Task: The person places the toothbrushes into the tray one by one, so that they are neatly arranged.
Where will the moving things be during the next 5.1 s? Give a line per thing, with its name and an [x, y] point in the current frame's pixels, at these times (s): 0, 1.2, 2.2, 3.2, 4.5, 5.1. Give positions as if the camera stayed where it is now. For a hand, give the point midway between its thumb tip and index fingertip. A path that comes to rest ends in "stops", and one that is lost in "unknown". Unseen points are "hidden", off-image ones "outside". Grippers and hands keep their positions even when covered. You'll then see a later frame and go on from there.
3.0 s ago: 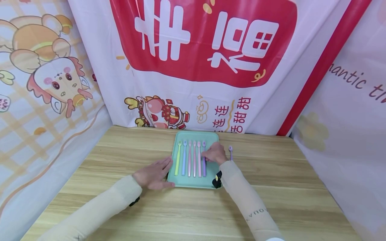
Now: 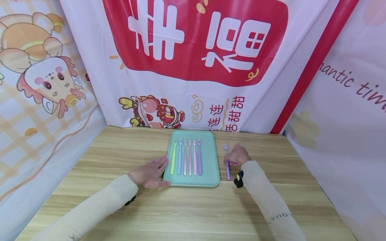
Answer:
purple toothbrush: [227, 162] [228, 160] [222, 155] [210, 155] [206, 158] [206, 158]
right hand: [225, 161] [225, 159] [218, 152] [207, 152] [203, 155] [203, 156]

